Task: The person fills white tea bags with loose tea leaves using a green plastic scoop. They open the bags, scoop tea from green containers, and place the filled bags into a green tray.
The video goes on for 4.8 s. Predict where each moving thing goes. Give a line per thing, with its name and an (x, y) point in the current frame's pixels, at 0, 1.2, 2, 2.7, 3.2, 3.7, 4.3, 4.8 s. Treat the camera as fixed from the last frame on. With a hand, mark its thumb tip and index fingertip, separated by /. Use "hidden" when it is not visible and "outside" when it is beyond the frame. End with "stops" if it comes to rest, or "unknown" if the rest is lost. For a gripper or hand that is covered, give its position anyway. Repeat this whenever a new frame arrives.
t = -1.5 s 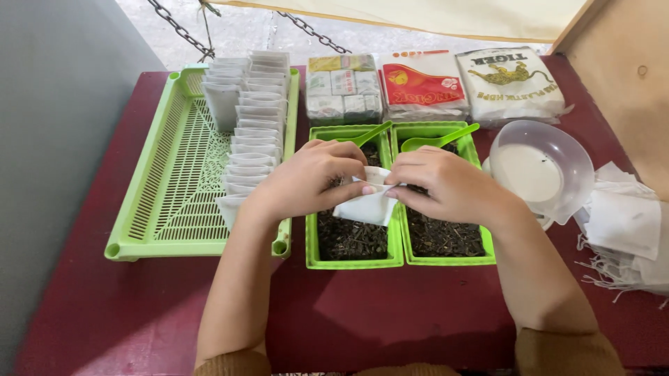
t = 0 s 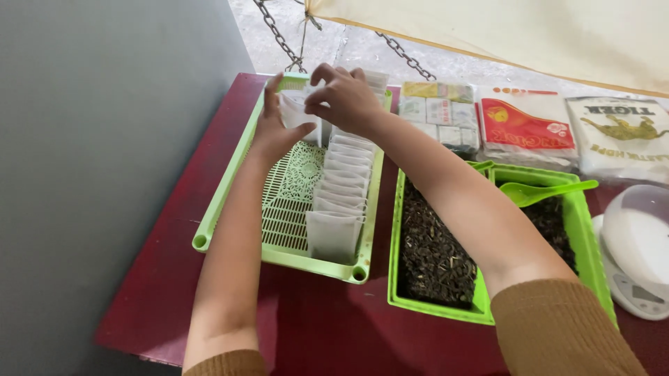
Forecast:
white tea bag: (299, 113) (314, 127) (323, 126) stops
white tea bag: hidden hidden hidden outside outside outside outside (652, 216)
left hand: (313, 126)/(281, 74) (299, 111)/(299, 109) (319, 105)/(326, 93) outside outside outside outside (633, 195)/(627, 185)
right hand: (306, 112)/(306, 109) (323, 118)/(322, 112) (384, 122)/(380, 113) outside outside outside outside outside

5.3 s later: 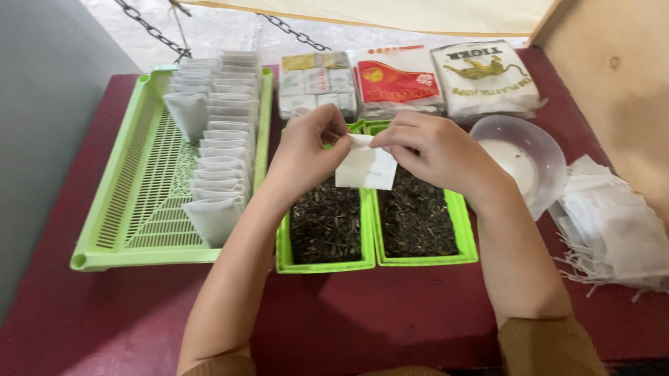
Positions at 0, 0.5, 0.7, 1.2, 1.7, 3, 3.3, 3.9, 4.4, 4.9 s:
white tea bag: (366, 164) (374, 172) (357, 177) (364, 187) (366, 201) (360, 166) (363, 157) (364, 158) (367, 159) (372, 145)
left hand: (346, 142)/(345, 137) (353, 177)/(358, 165) (348, 166)/(354, 166) (354, 179)/(355, 176) (367, 187)/(361, 188) (371, 191)/(370, 114) (368, 190)/(371, 119) (376, 198)/(380, 136) (365, 180)/(366, 128) (349, 148)/(352, 114)
right hand: (386, 147)/(375, 148) (392, 160)/(391, 160) (382, 175)/(375, 172) (391, 179)/(389, 176) (388, 188)/(393, 187) (382, 176)/(390, 172) (381, 170)/(398, 165) (382, 171)/(403, 164) (382, 168)/(404, 166) (394, 154)/(400, 162)

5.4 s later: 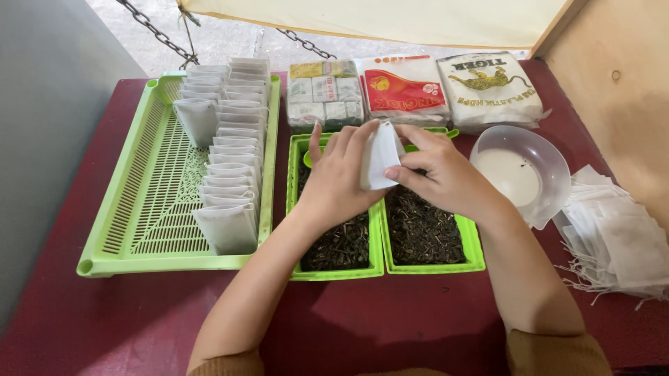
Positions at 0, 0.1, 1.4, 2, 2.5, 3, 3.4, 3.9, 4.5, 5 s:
white tea bag: (382, 156) (381, 153) (377, 164) (375, 166) (377, 165) (377, 166) (378, 166) (379, 168) (380, 175) (380, 177)
green plastic scoop: (426, 140) (426, 140) (414, 150) (403, 151) (417, 168) (415, 172) (418, 177) (444, 152) (433, 151) (424, 155)
left hand: (386, 189)/(375, 121) (379, 187)/(371, 121) (383, 189)/(381, 135) (382, 188)/(379, 135) (383, 188)/(381, 137) (383, 188)/(381, 138) (382, 188)/(382, 139) (384, 190)/(383, 141) (387, 195)/(388, 143) (390, 197)/(389, 144)
right hand: (383, 174)/(401, 183) (388, 169)/(399, 180) (442, 148)/(438, 134) (397, 148)/(395, 143) (427, 163)/(418, 162) (424, 169)/(417, 168) (426, 167)/(417, 169) (467, 136)/(454, 136) (453, 153)/(443, 144) (444, 164)/(437, 153)

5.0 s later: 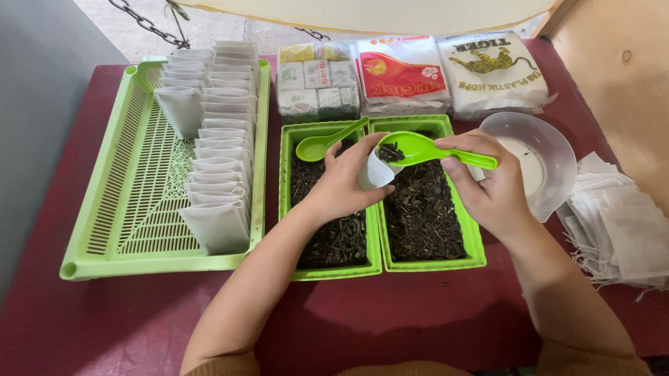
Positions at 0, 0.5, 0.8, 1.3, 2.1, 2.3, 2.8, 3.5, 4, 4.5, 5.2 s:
white tea bag: (377, 169) (378, 170) (379, 168) (371, 156) (371, 156) (372, 156) (373, 158) (378, 169) (373, 158) stops
green plastic scoop: (426, 150) (424, 152) (418, 153) (437, 137) (426, 173) (432, 164) (449, 140) (421, 153) (436, 148) (417, 183) (443, 149)
left hand: (388, 190)/(387, 134) (389, 189)/(388, 134) (390, 191)/(388, 133) (383, 180)/(374, 123) (383, 180)/(376, 123) (383, 181)/(376, 124) (384, 182)/(377, 131) (387, 191)/(388, 137) (382, 180)/(378, 129) stops
right hand: (447, 156)/(439, 145) (441, 164)/(436, 149) (435, 169)/(431, 153) (452, 146)/(446, 132) (439, 164)/(431, 158) (444, 159)/(435, 152) (473, 130)/(462, 127) (437, 172)/(429, 157) (454, 143)/(436, 138) (425, 173)/(416, 173) (461, 136)/(451, 133)

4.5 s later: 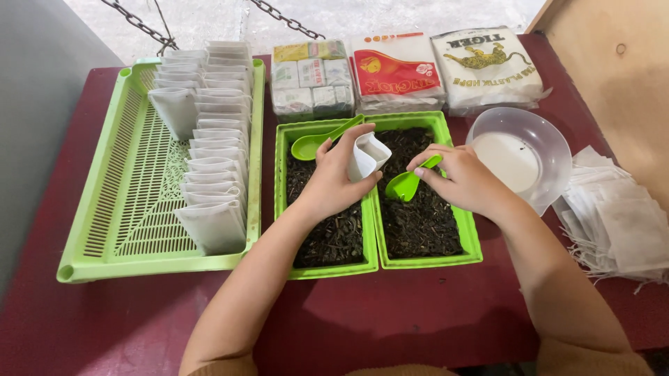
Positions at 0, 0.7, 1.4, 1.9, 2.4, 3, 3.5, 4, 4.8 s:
green plastic scoop: (411, 180) (436, 146) (419, 145) (434, 140) (423, 186) (437, 164) (439, 137) (404, 156) (412, 181)
right hand: (419, 169)/(411, 170) (454, 132)/(445, 129) (444, 156)/(435, 143) (451, 147)/(445, 135) (428, 177)/(421, 177) (449, 145)/(438, 147) (463, 129)/(455, 125) (417, 176)/(412, 162) (419, 174)/(413, 172)

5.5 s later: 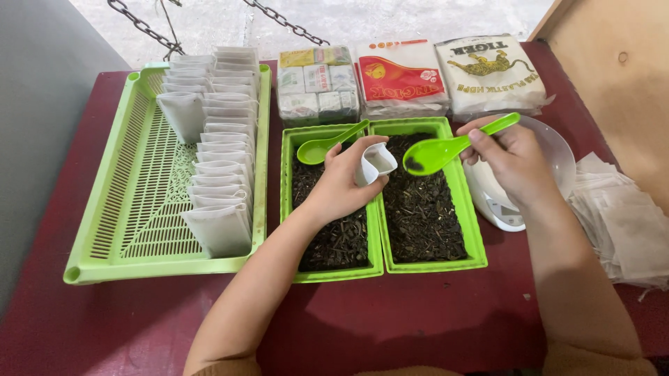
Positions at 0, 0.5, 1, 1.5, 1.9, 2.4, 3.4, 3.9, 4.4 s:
green plastic scoop: (451, 148) (418, 156) (445, 165) (427, 166) (416, 181) (439, 219) (416, 188) (449, 152) (426, 146)
right hand: (470, 131)/(460, 133) (430, 173)/(425, 162) (461, 155)/(456, 153) (435, 165)/(431, 156) (425, 174)/(417, 171) (438, 193)/(435, 209) (421, 169)/(417, 177) (481, 119)/(459, 133) (454, 155)/(440, 141)

